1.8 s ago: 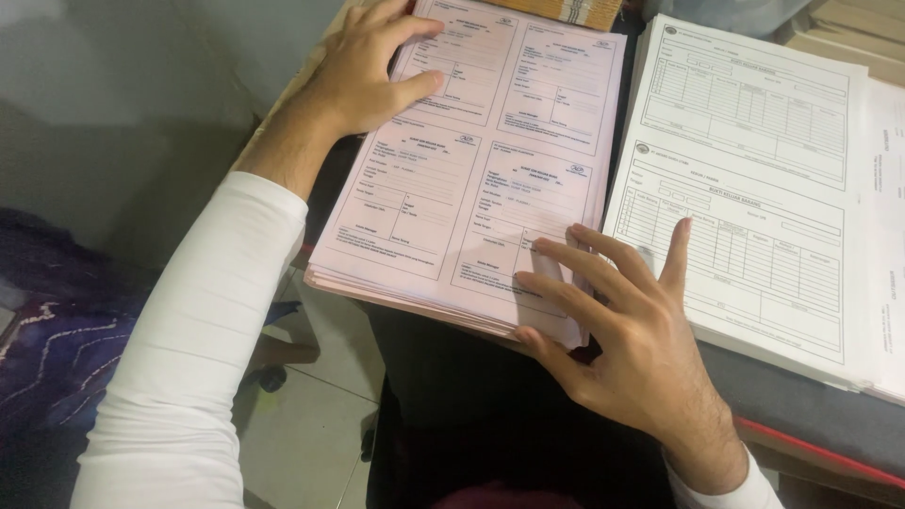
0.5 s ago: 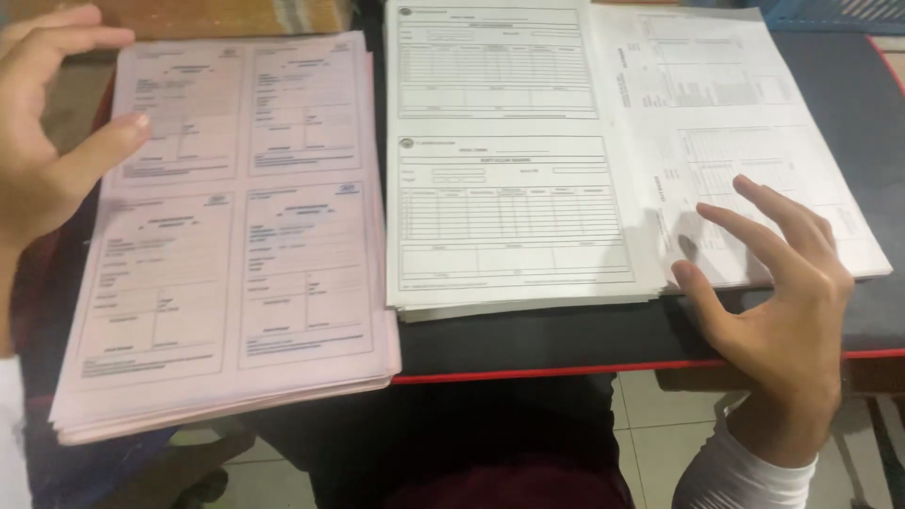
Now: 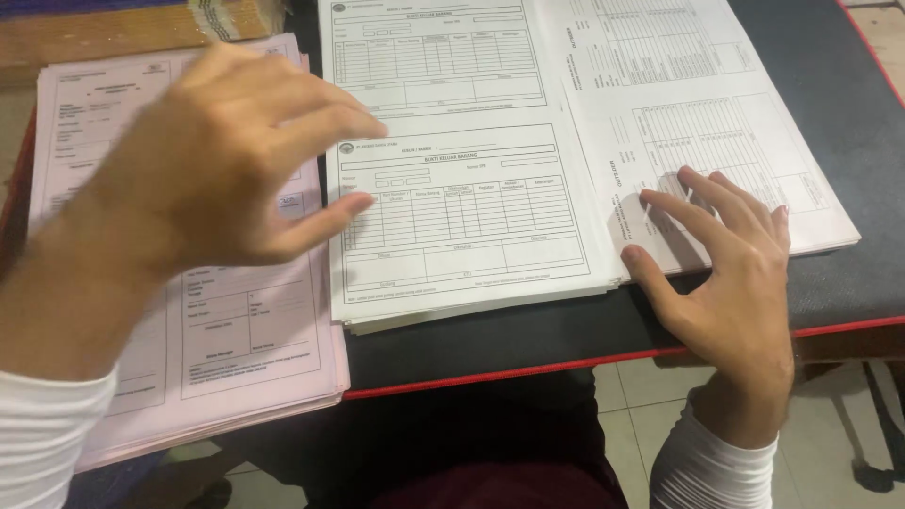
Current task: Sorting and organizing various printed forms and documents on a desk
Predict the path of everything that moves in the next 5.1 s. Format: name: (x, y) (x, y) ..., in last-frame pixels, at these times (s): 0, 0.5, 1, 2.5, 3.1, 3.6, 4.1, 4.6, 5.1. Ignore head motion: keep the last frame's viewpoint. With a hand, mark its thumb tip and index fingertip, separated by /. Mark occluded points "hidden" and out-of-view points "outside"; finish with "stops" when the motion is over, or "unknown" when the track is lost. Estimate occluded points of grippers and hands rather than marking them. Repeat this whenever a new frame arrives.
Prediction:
white OUTDOOR form: (689, 107) (689, 107) (707, 96) (464, 140) (447, 130) (438, 131) stops
pink NIP checklist form: hidden hidden (585, 151) (585, 151) (585, 151) (585, 151) (585, 151) (612, 140) (630, 135)
left hand: (363, 206)/(369, 137) (374, 240)/(399, 169) (373, 238)/(398, 165) (340, 173)/(321, 128) (327, 168)/(322, 126) (325, 164)/(319, 123) (334, 162)/(319, 124) (340, 171)/(322, 122) (338, 170)/(322, 122)
right hand: (626, 252)/(641, 202) (622, 246)/(644, 188) (721, 247)/(730, 158) (498, 341)/(516, 206) (503, 307)/(515, 213) (499, 308)/(507, 221) (598, 255)/(611, 190) (647, 229)/(652, 173) (715, 200)/(716, 174)

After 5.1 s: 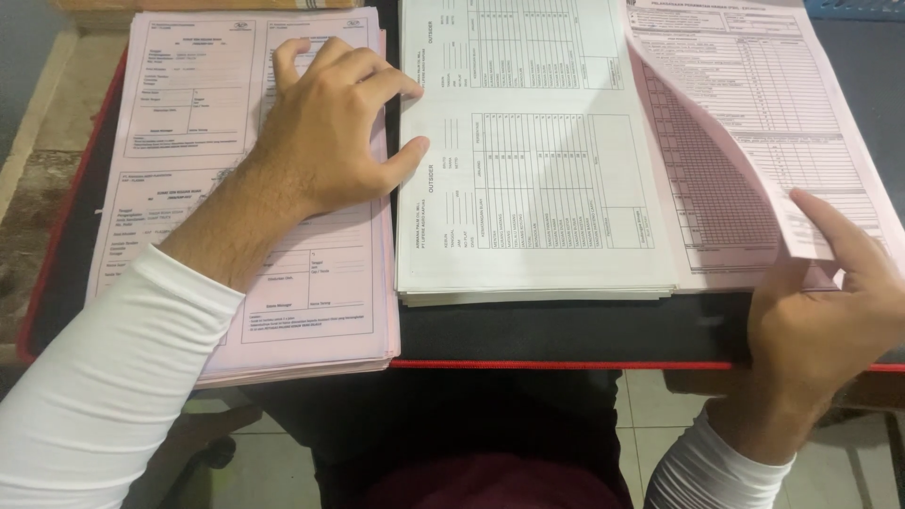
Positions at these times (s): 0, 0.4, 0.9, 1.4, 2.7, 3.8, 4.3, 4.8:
pink NIP checklist form: (764, 136) (706, 121) (550, 150) (524, 153) (284, 223) (273, 209) (262, 192) (262, 192)
left hand: (425, 147)/(414, 100) (428, 147)/(414, 99) (430, 125)/(424, 65) (431, 152)/(418, 93) (145, 375)/(230, 354) (226, 378)/(182, 306) (263, 369)/(240, 323) (344, 376)/(310, 317)
right hand: (798, 217)/(803, 193) (759, 221)/(748, 203) (549, 257)/(516, 244) (505, 328)/(524, 255) (502, 338)/(454, 331) (418, 358)/(402, 305) (505, 340)/(496, 292) (721, 267)/(746, 211)

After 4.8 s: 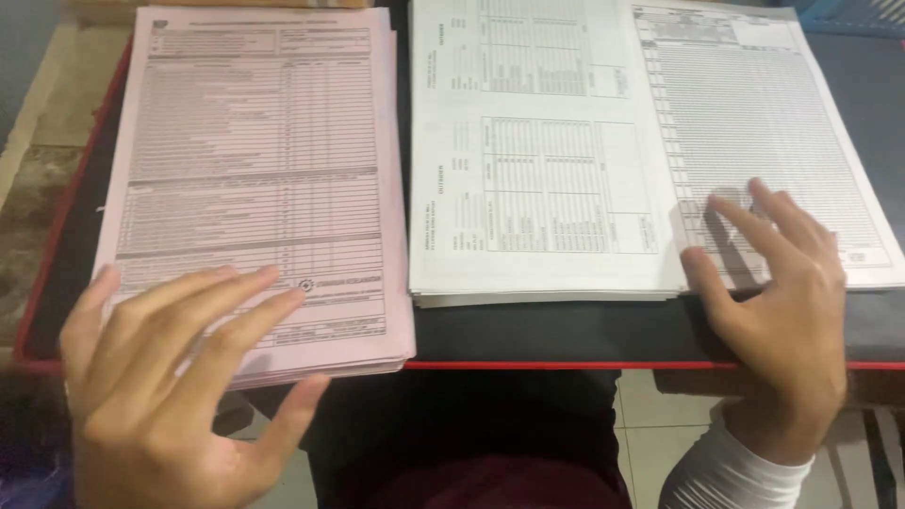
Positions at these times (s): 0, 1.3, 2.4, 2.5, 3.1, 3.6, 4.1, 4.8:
white dense grid form: (756, 141) (777, 138) (535, 131) (529, 132) (514, 130) (518, 130) (522, 136) (522, 136)
left hand: (327, 362)/(293, 305) (506, 343)/(479, 265) (424, 273)/(444, 257) (425, 280)/(442, 261) (460, 296)/(446, 254) (479, 305)/(477, 250) (507, 321)/(484, 266) (556, 343)/(523, 267)
right hand: (692, 253)/(713, 201) (796, 260)/(806, 190) (543, 306)/(552, 245) (570, 299)/(588, 232) (583, 287)/(594, 244) (583, 287)/(593, 249) (580, 289)/(588, 252) (670, 267)/(701, 207)

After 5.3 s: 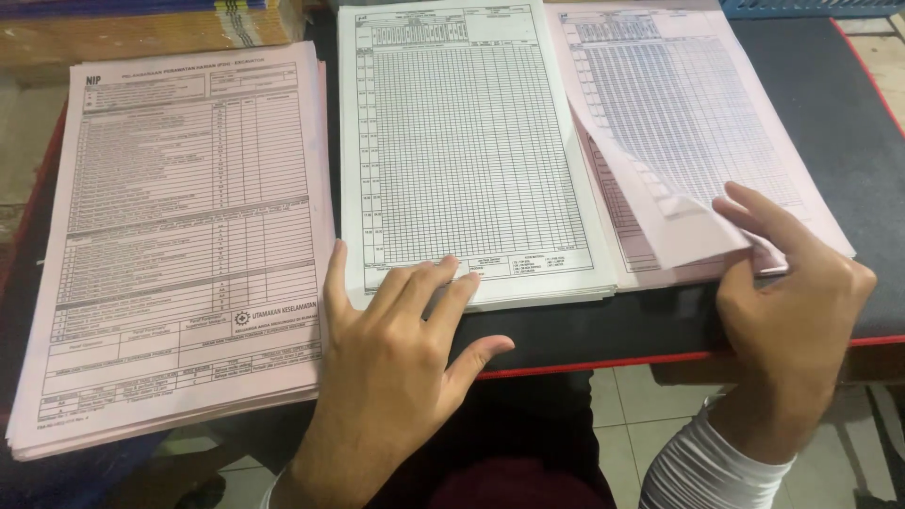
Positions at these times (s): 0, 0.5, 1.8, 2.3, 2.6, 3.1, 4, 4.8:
pink dense grid form: (686, 130) (618, 149) (178, 225) (189, 221) (172, 224) stops
white two-table goods form: hidden (548, 165) (548, 165) (548, 165) (548, 165) (548, 165) (680, 117) (688, 121)
left hand: (510, 342)/(469, 281) (500, 301)/(507, 234) (160, 391)/(63, 340) (166, 377)/(109, 342) (153, 387)/(89, 346) (497, 348)/(474, 292) (498, 333)/(471, 289) (497, 342)/(473, 285)
right hand: (757, 264)/(728, 195) (705, 271)/(685, 254) (361, 312)/(308, 303) (372, 350)/(312, 304) (514, 298)/(496, 234) (660, 257)/(677, 207) (633, 257)/(649, 210) (731, 218)/(727, 220)

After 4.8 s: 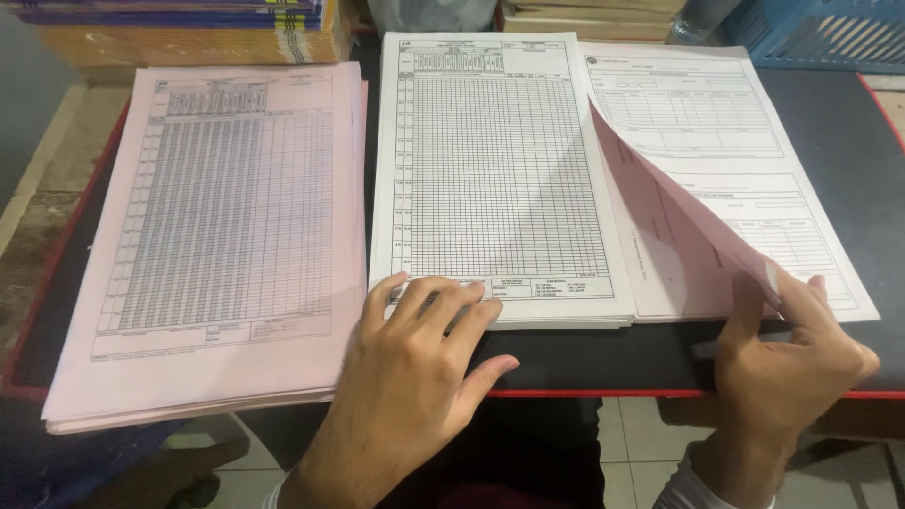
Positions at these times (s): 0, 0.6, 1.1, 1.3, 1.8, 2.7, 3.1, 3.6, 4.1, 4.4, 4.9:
white two-table goods form: (714, 170) (713, 181) (701, 159) (599, 136) (510, 175) (506, 163) stops
pink faintly printed receipt sheet: (676, 219) (715, 178) (715, 178) (715, 178) (715, 178) (715, 178) (715, 178) (715, 178) (715, 178) (715, 178) (728, 198)
left hand: (512, 365)/(493, 307) (513, 361)/(492, 307) (522, 347)/(511, 273) (529, 313)/(543, 254) (432, 306)/(439, 298) (454, 319)/(426, 288) (473, 327)/(444, 298) (489, 343)/(463, 307) (501, 356)/(479, 316) (497, 358)/(477, 308) (499, 359)/(470, 316)
right hand: (751, 264)/(746, 265) (738, 292)/(749, 334) (750, 259)/(732, 231) (639, 269)/(596, 252) (575, 302)/(548, 300) (547, 310)/(534, 289) (545, 321)/(523, 299) (545, 323)/(524, 301) (580, 329)/(563, 292) (651, 340)/(663, 268) (780, 283)/(785, 273)

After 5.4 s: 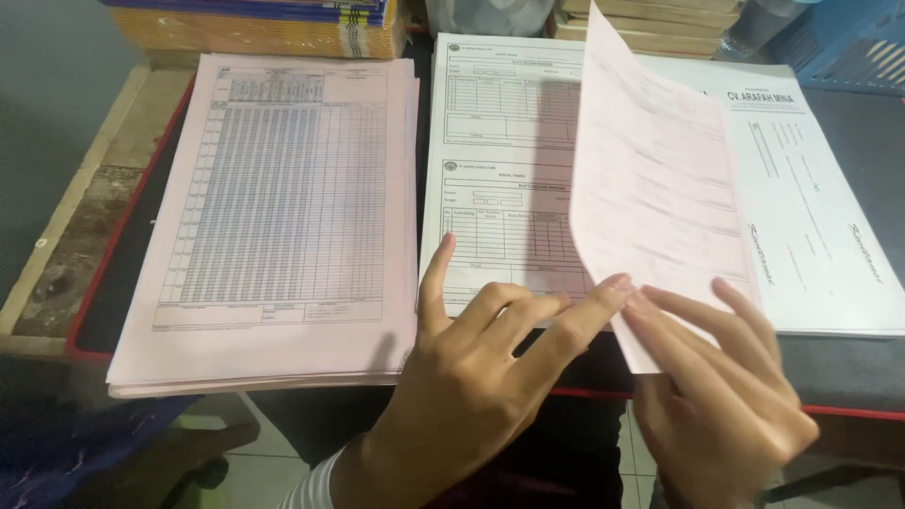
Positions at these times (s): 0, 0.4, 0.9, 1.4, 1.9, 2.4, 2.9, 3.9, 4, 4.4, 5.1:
pink faintly printed receipt sheet: (662, 198) (560, 220) (418, 250) (270, 205) (231, 204) (248, 202) (266, 202) stops
white CV. Arafah Mina sheet: (799, 191) (799, 191) (799, 191) (799, 191) (799, 191) (799, 191) (799, 191) (799, 191) (707, 145) (717, 149) (633, 126)
left hand: (584, 321)/(606, 288) (489, 324)/(485, 306) (384, 396)/(360, 329) (18, 370)/(49, 304) (118, 372)/(70, 287) (153, 370)/(106, 299) (146, 358)/(94, 293) (498, 366)/(475, 296) (496, 366)/(474, 296) (491, 368)/(473, 296) (501, 344)/(488, 279)
right hand: (657, 320)/(637, 315) (641, 348)/(612, 339) (558, 354)/(514, 352) (325, 327)/(284, 319) (276, 337)/(230, 326) (296, 344)/(232, 314) (311, 357)/(277, 324) (670, 325)/(678, 268) (689, 319)/(688, 272) (768, 356)/(725, 262) (761, 279)/(742, 236)

